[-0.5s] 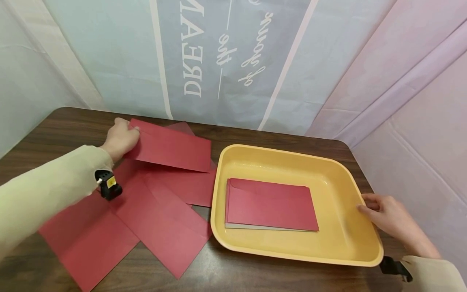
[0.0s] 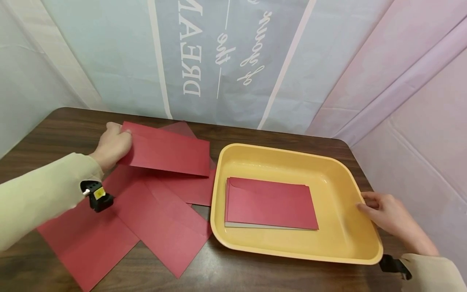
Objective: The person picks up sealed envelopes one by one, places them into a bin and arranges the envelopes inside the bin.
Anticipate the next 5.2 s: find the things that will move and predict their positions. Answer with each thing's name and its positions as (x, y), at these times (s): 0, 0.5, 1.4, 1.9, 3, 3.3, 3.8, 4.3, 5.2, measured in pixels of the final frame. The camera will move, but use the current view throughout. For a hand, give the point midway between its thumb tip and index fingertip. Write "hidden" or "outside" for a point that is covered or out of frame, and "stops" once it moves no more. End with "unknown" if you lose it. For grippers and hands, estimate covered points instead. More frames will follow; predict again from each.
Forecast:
red envelope: (163, 150) (172, 156) (187, 168) (209, 175) (254, 189) (263, 191) (274, 194) (273, 200) (273, 203)

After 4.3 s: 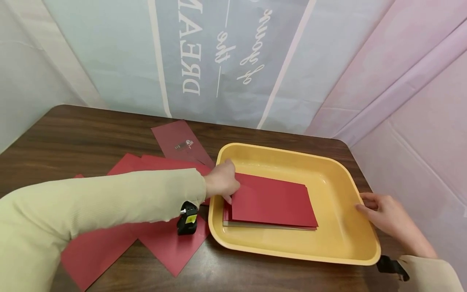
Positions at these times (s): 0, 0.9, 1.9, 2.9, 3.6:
red envelope: (166, 235) (166, 235) (166, 235) (163, 222) (162, 221)
left hand: (238, 176) (239, 183) (219, 143) (160, 182) (146, 195)

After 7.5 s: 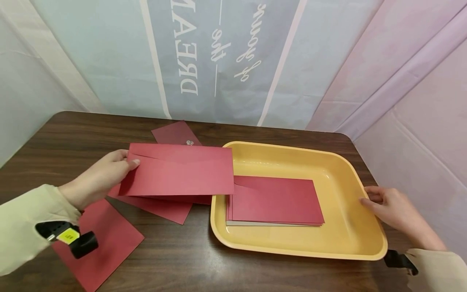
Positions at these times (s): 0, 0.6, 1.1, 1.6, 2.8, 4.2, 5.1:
red envelope: (179, 170) (207, 168) (238, 173) (256, 181) (279, 196) (274, 198) (275, 201)
left hand: (138, 158) (168, 153) (202, 158) (224, 164) (251, 175) (243, 181) (247, 173)

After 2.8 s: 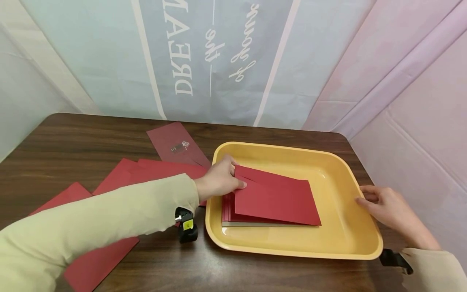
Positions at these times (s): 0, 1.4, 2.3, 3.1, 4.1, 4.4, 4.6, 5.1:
red envelope: (168, 169) (168, 169) (168, 169) (168, 169) (164, 184) stops
left hand: (246, 176) (239, 182) (242, 174) (211, 150) (145, 172) (147, 175) (153, 176) (155, 180)

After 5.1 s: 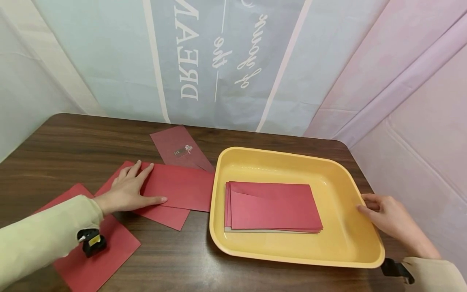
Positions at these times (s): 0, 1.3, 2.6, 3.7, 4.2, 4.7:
red envelope: (171, 187) (161, 192) (162, 190) (157, 175) (155, 165) (168, 162)
left hand: (159, 183) (136, 182) (130, 182) (114, 154) (108, 145) (124, 143)

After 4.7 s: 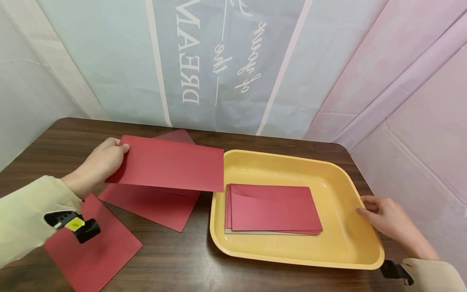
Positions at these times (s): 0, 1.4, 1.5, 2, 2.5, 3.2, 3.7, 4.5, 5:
red envelope: (169, 165) (238, 184) (245, 187) (265, 197) (272, 202) (273, 208) stops
left hand: (128, 147) (205, 160) (212, 162) (236, 171) (247, 176) (245, 186) (242, 183) (242, 194) (244, 194)

